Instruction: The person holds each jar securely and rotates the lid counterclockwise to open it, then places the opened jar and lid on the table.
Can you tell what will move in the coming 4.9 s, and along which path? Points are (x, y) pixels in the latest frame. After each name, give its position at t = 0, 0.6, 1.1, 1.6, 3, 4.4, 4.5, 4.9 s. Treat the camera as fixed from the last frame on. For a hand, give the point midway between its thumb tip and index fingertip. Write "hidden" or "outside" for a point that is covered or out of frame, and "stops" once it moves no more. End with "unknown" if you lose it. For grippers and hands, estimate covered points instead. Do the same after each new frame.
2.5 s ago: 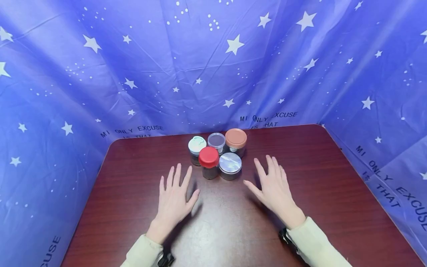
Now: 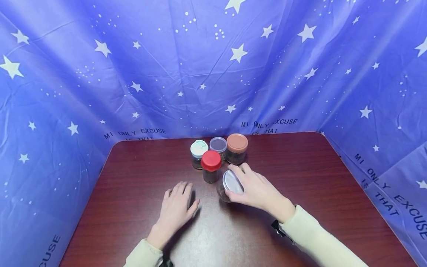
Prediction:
short clear jar of dried leaves: (226, 191) (223, 192) (216, 194) (217, 194) (216, 197) stops
silver metal lid: (234, 182) (231, 184) (226, 184) (225, 186) (218, 187) stops
left hand: (199, 192) (209, 199) (227, 192) (229, 192) (224, 194) stops
right hand: (233, 181) (230, 182) (226, 182) (224, 184) (227, 182) (216, 187) stops

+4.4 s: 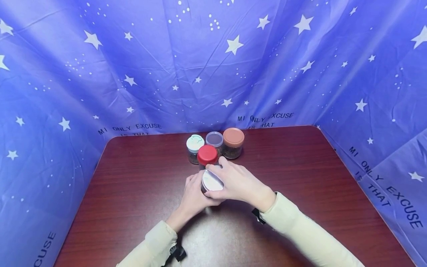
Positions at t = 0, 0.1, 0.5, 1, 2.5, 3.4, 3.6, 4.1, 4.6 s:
right hand: (212, 182) (212, 184) (213, 185) (214, 181) (219, 190) (215, 183) (217, 185) (213, 178) (215, 185)

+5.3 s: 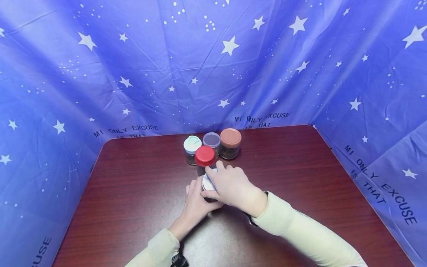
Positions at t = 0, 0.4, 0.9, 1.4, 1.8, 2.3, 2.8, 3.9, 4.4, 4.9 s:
silver metal lid: (214, 183) (213, 184) (215, 186) (214, 184) (215, 186) (215, 184) (216, 184) (226, 175) (258, 161) (269, 163)
right hand: (211, 181) (211, 185) (218, 190) (214, 183) (216, 190) (212, 181) (216, 190) (230, 180) (261, 163) (273, 162)

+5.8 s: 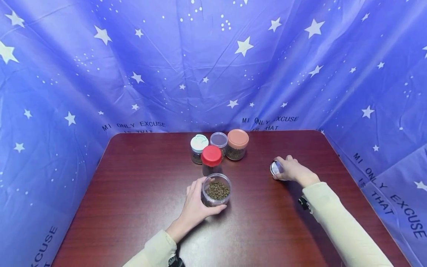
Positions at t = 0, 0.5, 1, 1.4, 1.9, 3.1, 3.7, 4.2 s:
short clear jar of dried leaves: (216, 190) (216, 191) (200, 182) (176, 165) (152, 151) (141, 154) stops
left hand: (224, 193) (223, 194) (206, 185) (181, 167) (158, 155) (144, 156) (142, 156) (155, 154)
right hand: (281, 170) (282, 166) (273, 167) (271, 173) (269, 176) (268, 179) (266, 180) (261, 179)

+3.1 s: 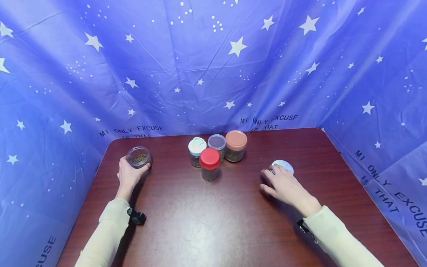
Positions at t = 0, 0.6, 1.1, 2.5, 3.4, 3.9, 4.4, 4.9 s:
clear jar with orange lid: (235, 145) (235, 145) (235, 145) (235, 145) (234, 147) (235, 147) (239, 155) (239, 166)
left hand: (142, 161) (140, 161) (152, 159) (216, 189) (217, 194) (216, 194) (215, 194) (211, 194)
right hand: (268, 180) (265, 181) (260, 180) (246, 169) (233, 140) (235, 141) (240, 147) (242, 159)

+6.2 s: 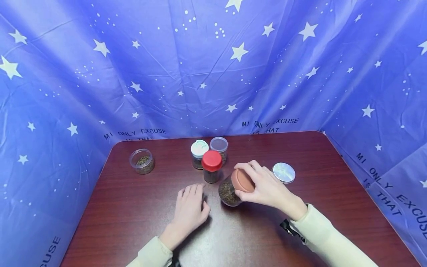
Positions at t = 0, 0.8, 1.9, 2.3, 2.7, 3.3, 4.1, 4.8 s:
clear jar with orange lid: (237, 187) (233, 186) (229, 186) (221, 185) stops
left hand: (210, 194) (237, 190) (234, 189) (229, 188) stops
right hand: (241, 181) (237, 181) (230, 181) (234, 174) (230, 180) (220, 187) stops

